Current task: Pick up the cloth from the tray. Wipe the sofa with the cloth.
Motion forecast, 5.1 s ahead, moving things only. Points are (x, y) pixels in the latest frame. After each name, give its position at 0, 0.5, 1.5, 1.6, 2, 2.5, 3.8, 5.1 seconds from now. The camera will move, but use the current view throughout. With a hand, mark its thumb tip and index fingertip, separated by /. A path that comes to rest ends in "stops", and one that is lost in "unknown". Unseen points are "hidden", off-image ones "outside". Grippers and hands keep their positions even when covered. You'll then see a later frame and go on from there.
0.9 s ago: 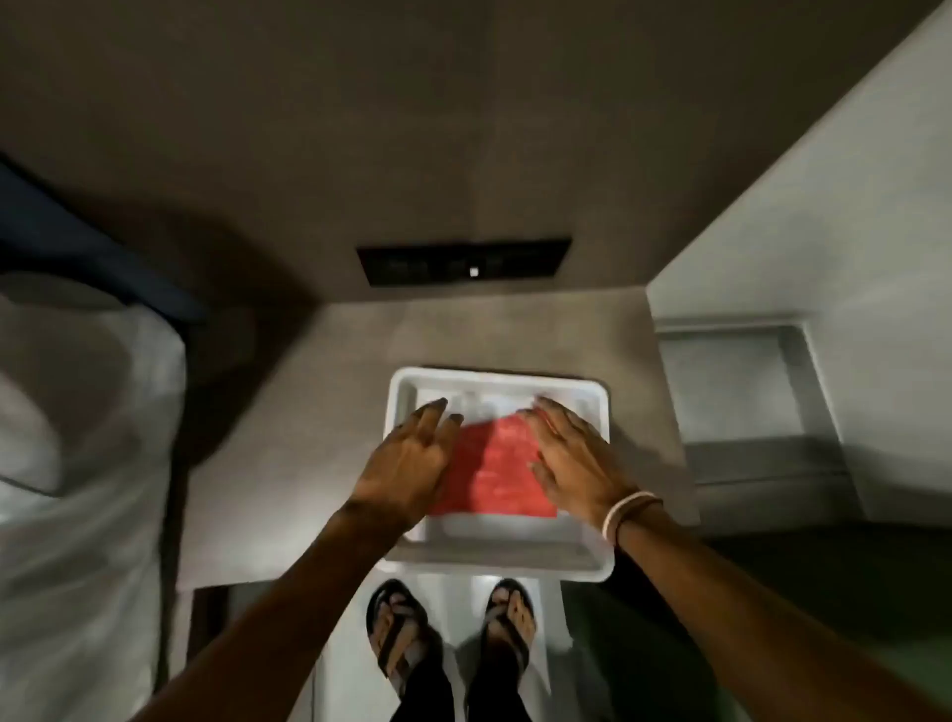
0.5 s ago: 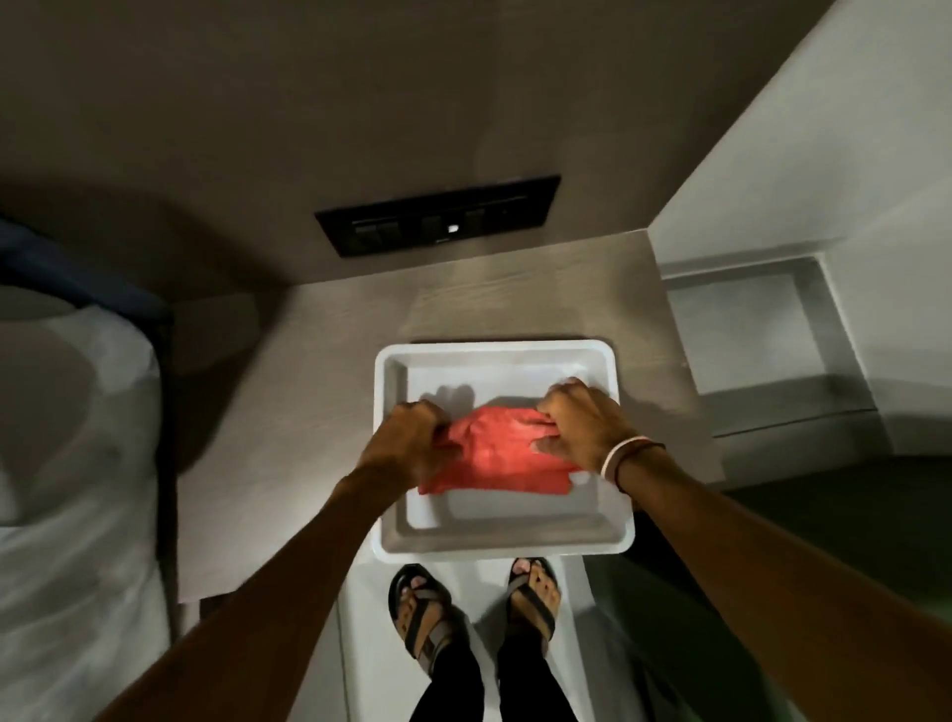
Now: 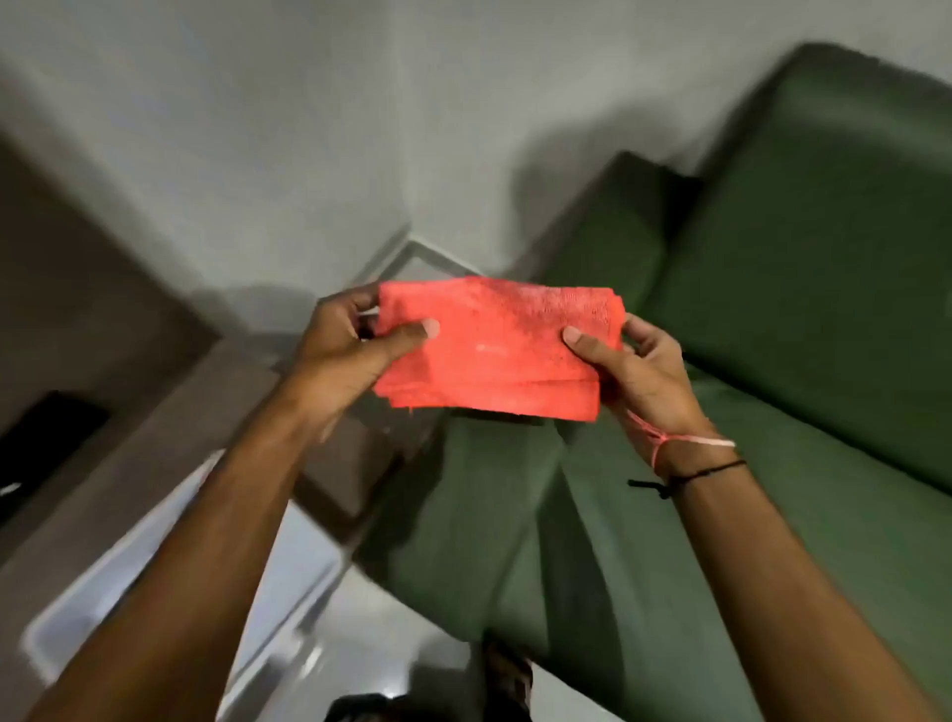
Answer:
red folded cloth: (498, 348) (838, 662) (744, 576) (773, 642) outside outside outside (909, 401)
left hand: (433, 332)/(429, 307) (748, 609)/(735, 592) (665, 491)/(664, 452) (696, 503)/(689, 463) outside outside outside (898, 218)/(939, 151)
right hand: (566, 344)/(569, 329) (901, 660)/(936, 651) (698, 553)/(718, 506) (723, 619)/(732, 569) outside outside outside (872, 416)/(840, 385)

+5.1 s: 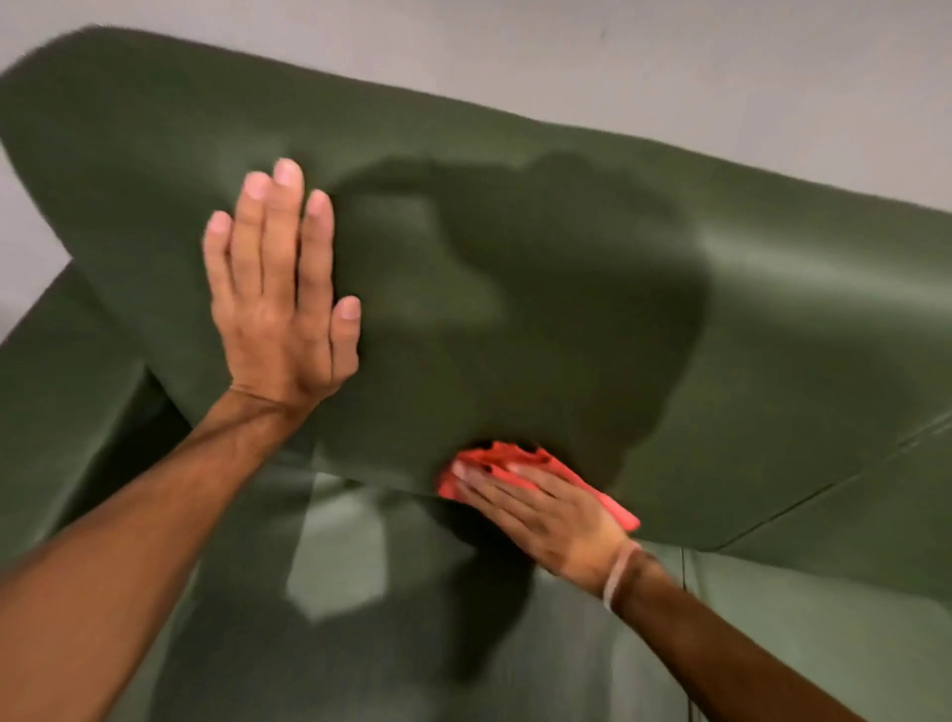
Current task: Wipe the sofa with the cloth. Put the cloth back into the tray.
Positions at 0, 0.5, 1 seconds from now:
red folded cloth: (533, 482) outside hidden
left hand: (342, 282)/(301, 181) (26, 669)/(159, 598) unknown
right hand: (516, 500)/(475, 467) outside unknown

